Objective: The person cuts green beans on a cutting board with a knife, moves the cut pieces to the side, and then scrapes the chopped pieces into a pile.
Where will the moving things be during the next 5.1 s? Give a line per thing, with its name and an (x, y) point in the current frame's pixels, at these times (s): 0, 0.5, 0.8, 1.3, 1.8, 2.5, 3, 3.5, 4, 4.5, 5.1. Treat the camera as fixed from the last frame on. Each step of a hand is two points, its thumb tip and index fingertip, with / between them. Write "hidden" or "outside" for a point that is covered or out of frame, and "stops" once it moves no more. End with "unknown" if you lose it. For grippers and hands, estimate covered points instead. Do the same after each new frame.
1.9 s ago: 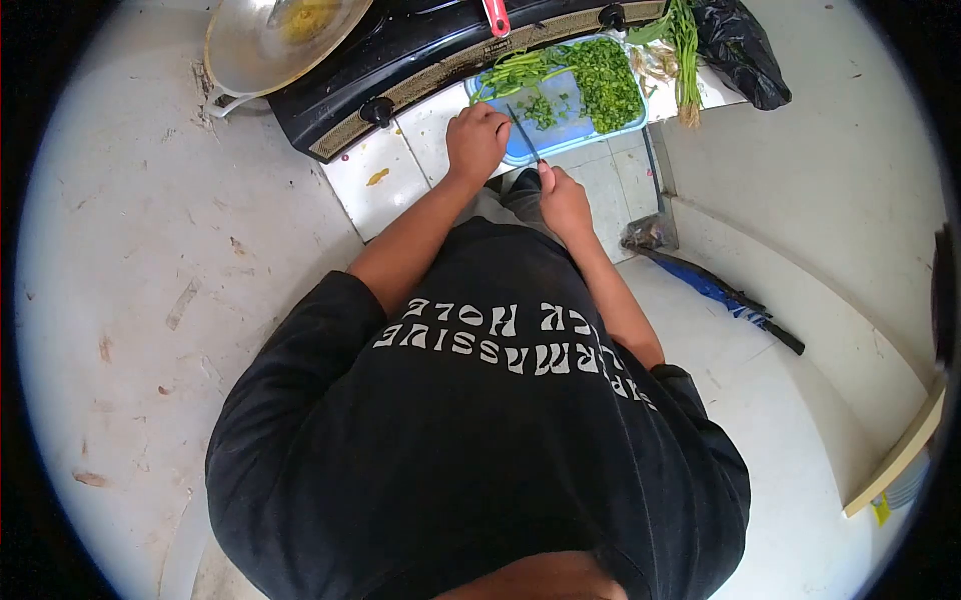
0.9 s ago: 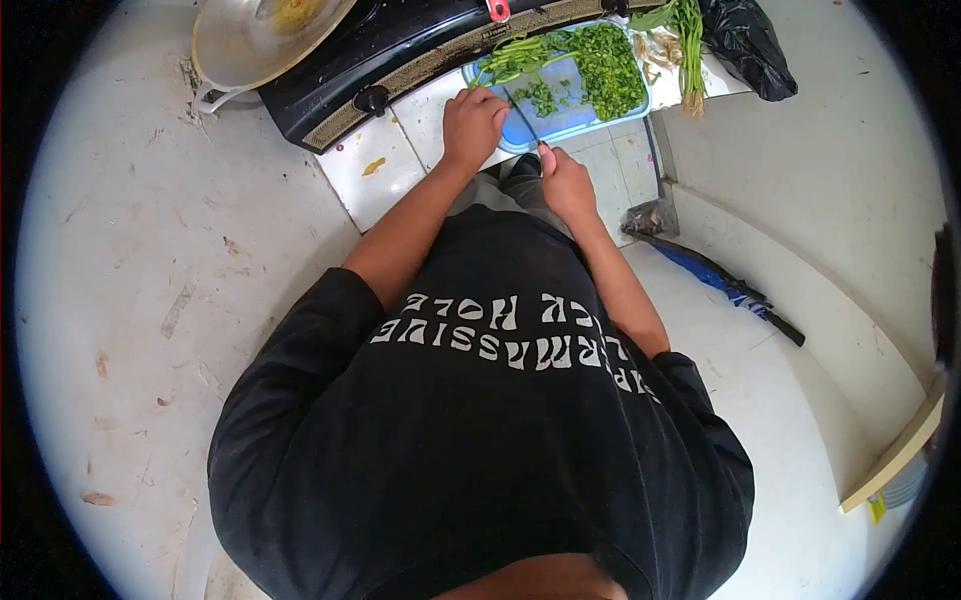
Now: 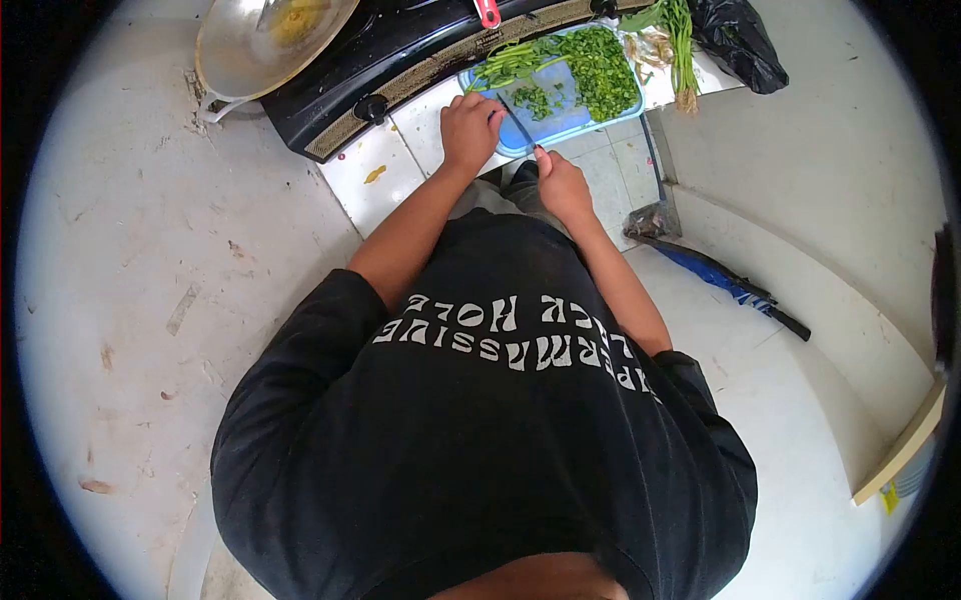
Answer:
kitchen knife: (521, 129) (544, 134) (533, 131) (522, 127) (535, 125) (531, 136) (530, 134) (541, 132) (551, 131) (532, 136) (560, 114)
leafy green sprig: hidden (496, 116) (492, 117) (492, 114) (490, 114) (487, 114) (488, 115) (489, 104) (515, 96) hidden hidden
small heap of chopped greens: (535, 100) (535, 100) (535, 100) (535, 100) (535, 100) (535, 100) (535, 100) (535, 100) (535, 100) (535, 100) (572, 88)
left hand: (502, 115)/(499, 112) (504, 116)/(502, 109) (501, 117)/(500, 109) (503, 113)/(500, 109) (504, 117)/(504, 113) (503, 115)/(488, 111) (504, 116)/(487, 111) (501, 107)/(491, 99) (525, 104)/(515, 90) (494, 95)/(491, 83) (494, 95)/(490, 86)
right hand: (540, 152)/(543, 167) (559, 156)/(560, 173) (549, 154)/(550, 170) (538, 148)/(542, 162) (551, 147)/(552, 166) (549, 160)/(552, 176) (548, 157)/(550, 175) (554, 153)/(557, 169) (566, 152)/(566, 169) (556, 157)/(557, 175) (576, 134)/(574, 152)

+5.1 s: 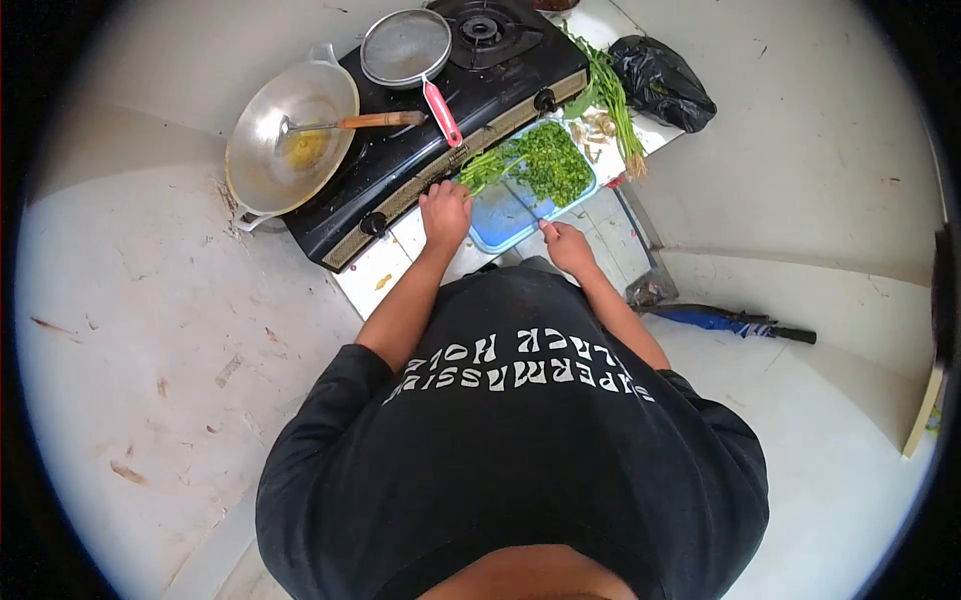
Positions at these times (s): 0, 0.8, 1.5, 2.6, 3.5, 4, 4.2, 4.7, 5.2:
kitchen knife: (527, 207) (557, 189) (551, 210) (537, 207) (544, 210) (532, 206) stops
small heap of chopped greens: (530, 183) (554, 177) hidden hidden hidden hidden hidden hidden hidden
left hand: (470, 202)/(466, 194) (499, 204)/(493, 199) (494, 199)/(494, 187) (518, 203)/(517, 199) stops
right hand: (542, 222)/(546, 238) (576, 200)/(579, 215) (570, 215)/(578, 224) (549, 225)/(554, 243) (553, 230)/(559, 250) (544, 221)/(552, 240) stops

